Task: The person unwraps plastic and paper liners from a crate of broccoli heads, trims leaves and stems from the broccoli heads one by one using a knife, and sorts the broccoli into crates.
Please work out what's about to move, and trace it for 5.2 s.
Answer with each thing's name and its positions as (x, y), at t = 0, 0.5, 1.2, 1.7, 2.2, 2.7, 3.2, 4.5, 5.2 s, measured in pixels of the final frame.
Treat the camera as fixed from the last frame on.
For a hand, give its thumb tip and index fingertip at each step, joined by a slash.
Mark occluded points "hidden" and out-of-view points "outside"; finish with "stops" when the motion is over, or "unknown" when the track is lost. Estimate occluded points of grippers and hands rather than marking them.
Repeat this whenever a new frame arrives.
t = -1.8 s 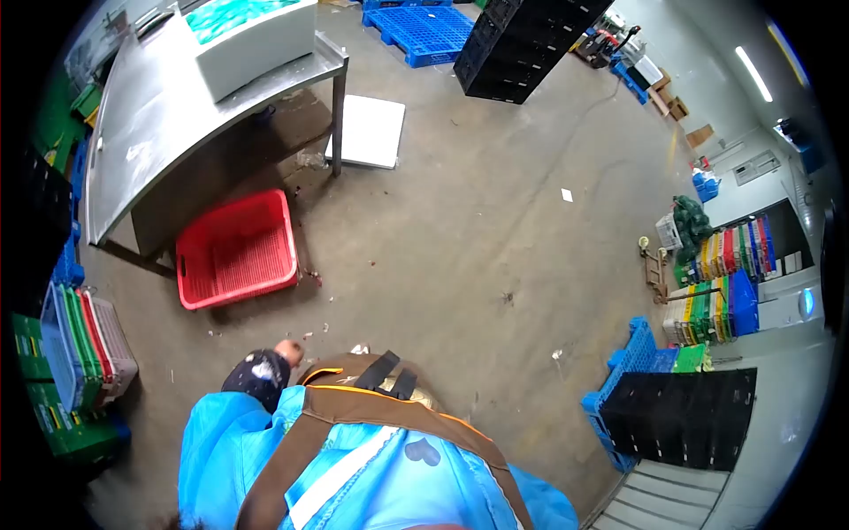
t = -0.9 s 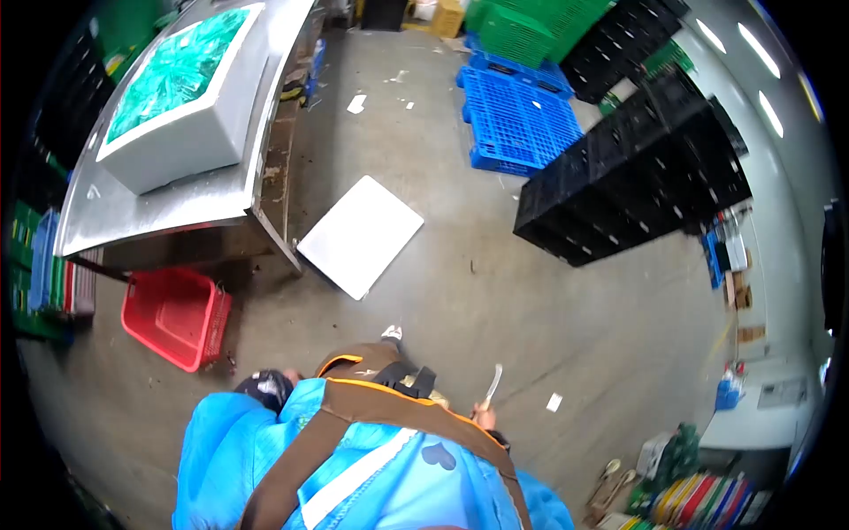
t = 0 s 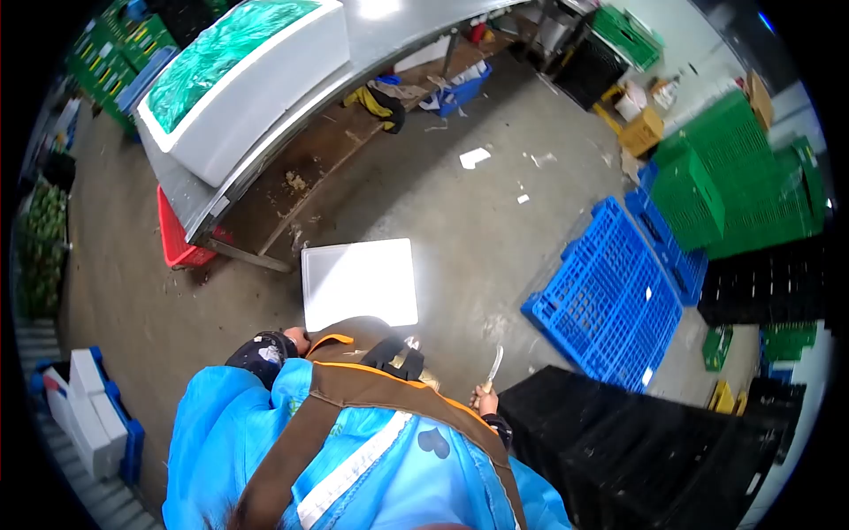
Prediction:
curved knife: (494, 371) (524, 280) (550, 174) (495, 94) (204, 18) outside outside (255, 7) (246, 11)
white foam box of broccoli: (245, 86) (245, 86) (245, 86) (245, 86) (245, 86) (245, 86) (245, 86) (247, 95) (217, 73)
green plastic liner: (225, 56) (225, 56) (225, 56) (225, 56) (217, 62) (237, 59) (237, 56) (243, 94) (217, 86)
white paper liner: hidden hidden hidden hidden hidden (260, 57) (260, 57) (260, 57) (206, 59)
left hand: (308, 343)/(306, 341) (343, 326)/(339, 327) (394, 307)/(387, 312) (335, 96)/(332, 95) (200, 67)/(190, 76) (179, 168)/(177, 178) (196, 103)/(197, 89) (151, 142)/(152, 147) (165, 97)/(154, 94)
right hand: (476, 387)/(477, 387) (495, 357)/(496, 359) (551, 194)/(552, 194) (496, 117)/(498, 118) (217, 31)/(229, 25) outside outside (266, 11)/(271, 8) (249, 12)/(244, 7)

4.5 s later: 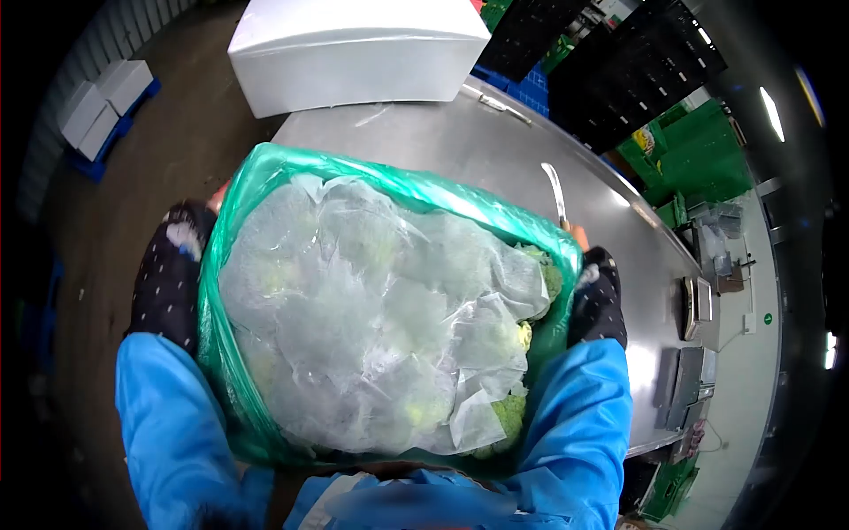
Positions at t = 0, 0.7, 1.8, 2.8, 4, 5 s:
curved knife: (558, 201) (518, 317) (393, 251) hidden (138, 156) (149, 391)
white foam box of broccoli: (387, 311) (363, 325) stops
green plastic liner: (387, 305) (321, 334) stops
white paper liner: (371, 315) (364, 323) (328, 314) (201, 150) (137, 215) (142, 369)
left hand: (246, 197)/(247, 195) (233, 320)/(220, 289) (214, 437)/(181, 398) (179, 493)/(182, 493) (163, 435)/(163, 432) (150, 422)/(130, 388)
right hand: (553, 231)/(561, 232) (516, 325)/(530, 308) (335, 304)/(318, 264) (196, 137)/(206, 125) (135, 206)/(134, 201) (136, 371)/(136, 361)

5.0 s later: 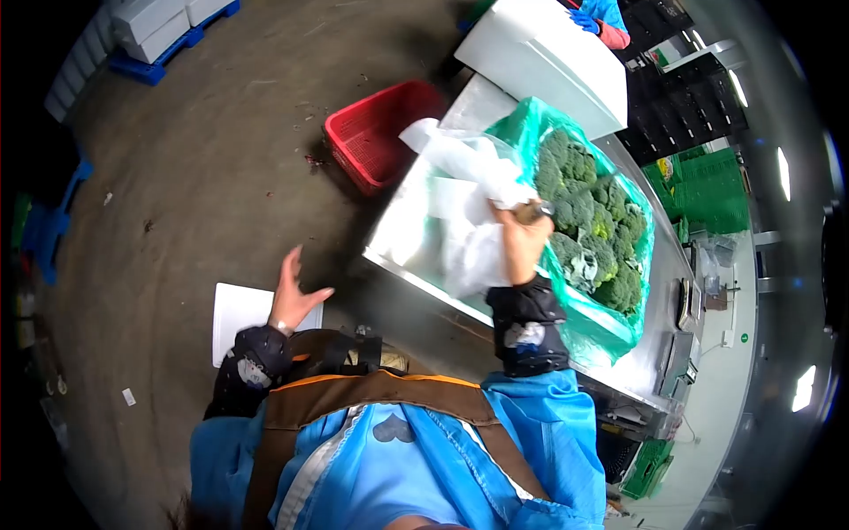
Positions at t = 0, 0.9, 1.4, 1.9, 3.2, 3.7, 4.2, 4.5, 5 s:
curved knife: (535, 211) (652, 321) (634, 298) (642, 301) (670, 319) (651, 308) (660, 346) (641, 364) (623, 358)
white foam box of broccoli: (581, 228) (581, 228) (562, 219) (567, 223) (550, 234) stops
green plastic liner: (577, 232) (577, 232) (577, 232) (558, 227) (533, 243) stops
white paper liner: (467, 205) (409, 222) (419, 209) (399, 288) stops
broccoli head: (597, 257) (597, 257) (597, 257) (597, 257) (609, 267) (588, 257) (637, 310) (615, 340) (604, 343)
left hand: (323, 299)/(299, 258) (414, 252)/(424, 213) (436, 231)/(440, 193) (514, 233)/(497, 211) (624, 280)/(630, 248) (607, 276)/(619, 253) (661, 327)/(657, 317) (630, 348)/(620, 333) (623, 354)/(616, 334)
right hand: (491, 200)/(504, 191) (626, 310)/(626, 313) (621, 298)/(623, 305) (623, 300)/(622, 310) (650, 308)/(649, 314) (647, 307)/(646, 311) (661, 347)/(657, 342) (633, 372)/(635, 369) (624, 366)/(627, 362)

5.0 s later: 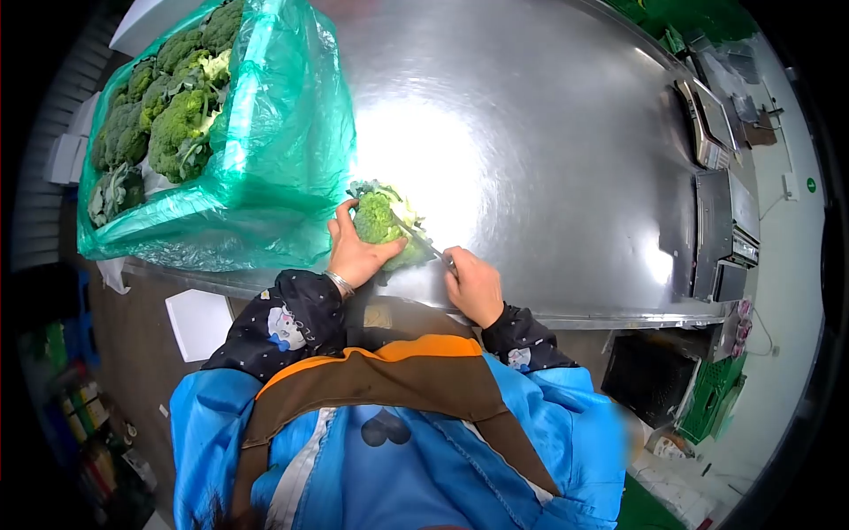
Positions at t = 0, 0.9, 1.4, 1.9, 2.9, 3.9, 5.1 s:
curved knife: (431, 249) (450, 249) (483, 238) (438, 254) (477, 252) (456, 257) (484, 261)
broccoli head: (386, 225) (407, 221) (391, 235) (391, 234) (384, 214) (376, 212) (370, 210)
broccoli stem piece with leaf: hidden hidden hidden hidden (453, 207) (487, 197) (487, 197)
left hand: (402, 243)/(352, 202) (418, 240)/(374, 197) (392, 261)/(359, 208) (385, 261)/(361, 213) (372, 238)/(374, 184) (378, 197)/(360, 179) (360, 247)/(351, 186)
right hand: (452, 268)/(452, 257) (460, 266)/(462, 256) (491, 273)/(495, 261) (454, 287)/(453, 280) (497, 278)/(497, 270) (467, 290)/(466, 286) (484, 276)/(487, 263)

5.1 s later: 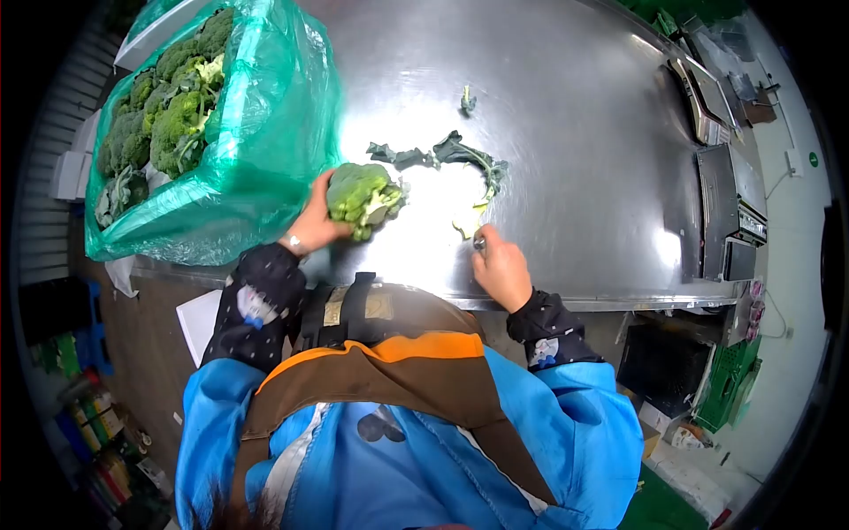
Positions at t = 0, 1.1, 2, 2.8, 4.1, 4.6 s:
curved knife: (478, 240) (410, 232) hidden (370, 193) (536, 182) (378, 241)
broccoli head: (363, 197) (363, 200) (369, 204) (349, 223) (606, 83) (606, 83)
broccoli head: (180, 132) (180, 132) (180, 132) (180, 132) (180, 132) (133, 122)
left hand: (352, 231)/(341, 173) (365, 235)/(336, 189) (363, 230)/(350, 191) (356, 245)/(324, 217) (206, 149)/(205, 116) (112, 137)/(115, 117)
right hand: (479, 255)/(481, 242) (440, 256)/(440, 253) (422, 265)/(423, 262) (375, 246)/(391, 208) (507, 198)/(509, 187) (375, 250)/(373, 239)

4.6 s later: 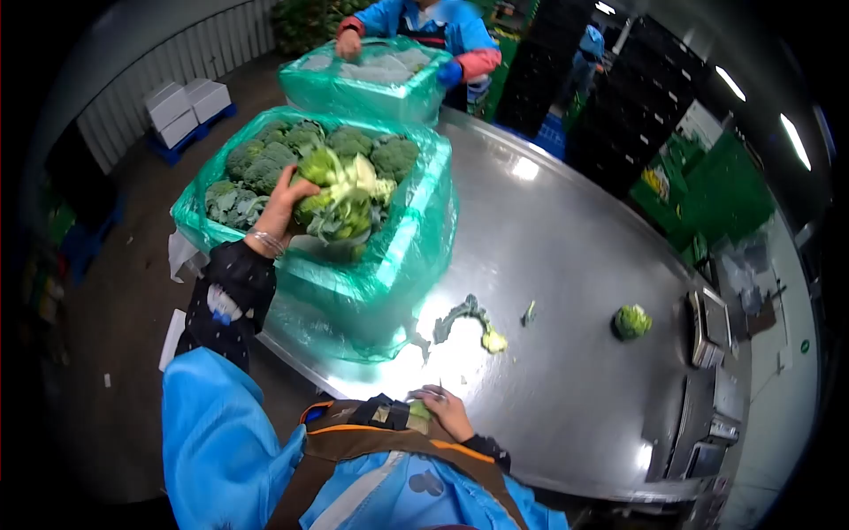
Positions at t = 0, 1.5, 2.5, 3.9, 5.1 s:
curved knife: (432, 392) (507, 409) (486, 422) (494, 400) (543, 404)
broccoli head: (338, 196) (454, 370) (467, 365) (462, 360) (557, 360)
left hand: (317, 189)/(314, 166) (449, 373)/(446, 332) (447, 379)/(474, 336) (454, 367)/(460, 336) (493, 371)/(495, 338)
right hand: (429, 398)/(428, 389) (512, 429)/(517, 422) (488, 430)/(486, 422) (495, 426)/(497, 419) (563, 382)/(552, 375)

